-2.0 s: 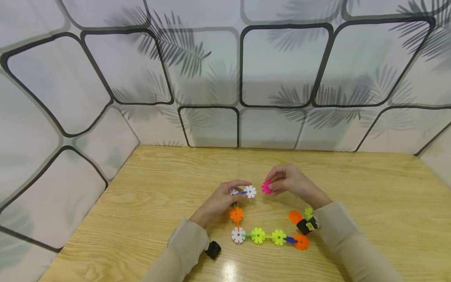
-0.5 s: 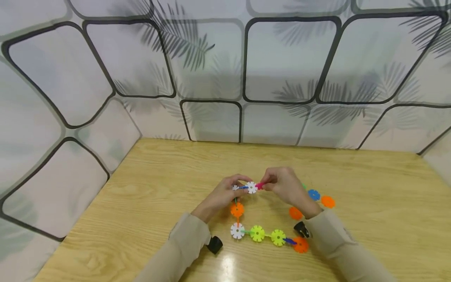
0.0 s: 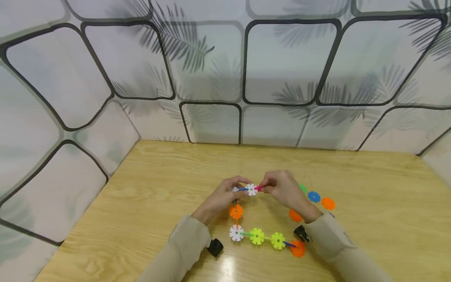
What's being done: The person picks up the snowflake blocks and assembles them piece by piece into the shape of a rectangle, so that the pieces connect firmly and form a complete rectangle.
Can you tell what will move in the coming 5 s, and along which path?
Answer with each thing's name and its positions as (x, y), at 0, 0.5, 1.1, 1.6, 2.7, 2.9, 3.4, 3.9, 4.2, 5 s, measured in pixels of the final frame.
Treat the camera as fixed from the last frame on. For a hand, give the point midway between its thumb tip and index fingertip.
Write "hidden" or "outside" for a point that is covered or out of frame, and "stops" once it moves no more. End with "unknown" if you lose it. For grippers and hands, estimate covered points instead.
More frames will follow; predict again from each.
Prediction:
green snowflake block: (303, 190) (303, 190) (303, 190) (299, 189) (297, 189) (288, 187) (277, 190) (272, 193) (270, 192) (267, 193)
right hand: (260, 189) (261, 191) (299, 181) (296, 188) (294, 187) (288, 186) (275, 186) (271, 189) (269, 189) (266, 189)

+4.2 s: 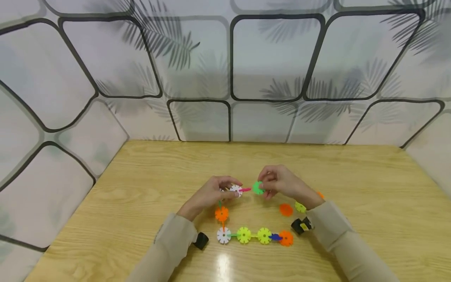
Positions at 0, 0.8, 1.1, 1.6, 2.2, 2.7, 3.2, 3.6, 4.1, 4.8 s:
right hand: (259, 185) (256, 186) (255, 185) (255, 185) (255, 185) (255, 187) (253, 188) (252, 185) (266, 175) (296, 175)

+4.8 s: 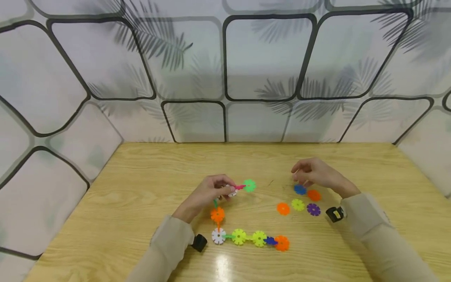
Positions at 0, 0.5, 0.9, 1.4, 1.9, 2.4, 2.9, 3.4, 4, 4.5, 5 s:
multicolored snowflake block assembly: (218, 215) (219, 216) (218, 216) (215, 218) (214, 220) (216, 223) stops
blue snowflake block: (300, 190) (300, 190) (300, 189) (299, 187) (285, 179) (271, 184) (260, 190) (257, 191) (255, 191) stops
left hand: (236, 188) (236, 188) (235, 188) (235, 191) (236, 194) (238, 196) (240, 197) stops
right hand: (292, 174) (297, 179) (298, 188) (297, 188) (283, 177) (271, 183) (262, 189) (259, 192) (257, 193) (259, 194) (280, 182)

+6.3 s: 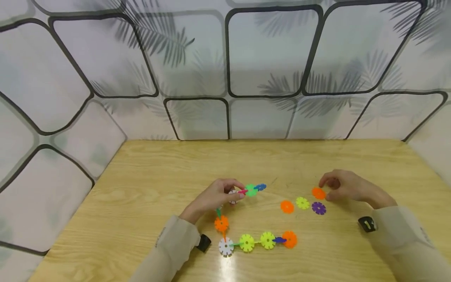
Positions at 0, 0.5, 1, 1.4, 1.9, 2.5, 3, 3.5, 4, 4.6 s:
orange snowflake block: (319, 193) (320, 194) (319, 192) (311, 185) (284, 178) (275, 181) (275, 180) (270, 185) stops
right hand: (321, 192) (318, 195) (317, 192) (307, 183) (280, 176) (273, 179) (272, 177) (268, 182) (267, 184) (266, 185)

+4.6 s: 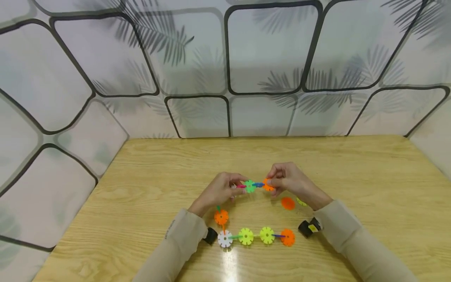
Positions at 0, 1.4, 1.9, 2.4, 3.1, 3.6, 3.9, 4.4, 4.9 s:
multicolored snowflake block assembly: (221, 217) (236, 235) (244, 245) (243, 245) (252, 250) stops
pink snowflake block: (242, 186) (226, 200) (228, 209) (230, 207) (235, 214) stops
green snowflake block: (250, 186) (228, 190) (230, 201) (233, 199) (236, 204) stops
blue snowflake block: (259, 185) (230, 182) (232, 185) (235, 189) (238, 195) stops
orange snowflake block: (269, 185) (233, 175) (231, 185) (238, 184) stops
orange snowflake block: (288, 204) (288, 204) (288, 204) (293, 190) (265, 178) (255, 185) (253, 185) (250, 187) (248, 188)
left hand: (248, 187) (230, 191) (232, 191) (234, 187) (237, 193) stops
right hand: (267, 182) (286, 196) (287, 206) (290, 187) (266, 177) (257, 183) (255, 184) (255, 187) (253, 189)

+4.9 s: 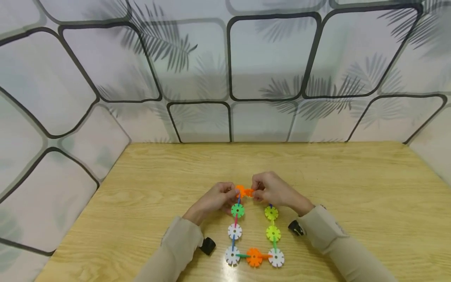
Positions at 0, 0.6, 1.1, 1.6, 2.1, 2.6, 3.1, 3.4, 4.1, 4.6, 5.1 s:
yellow snowflake block: (303, 206) (303, 206) (303, 206) (303, 206) (303, 206) (303, 206) (302, 204) (304, 203) (278, 183) (260, 189) (258, 191)
right hand: (254, 194) (255, 195) (256, 196) (254, 192) (287, 186) (301, 198) (300, 206) (303, 203) (276, 181) (260, 185) (257, 187)

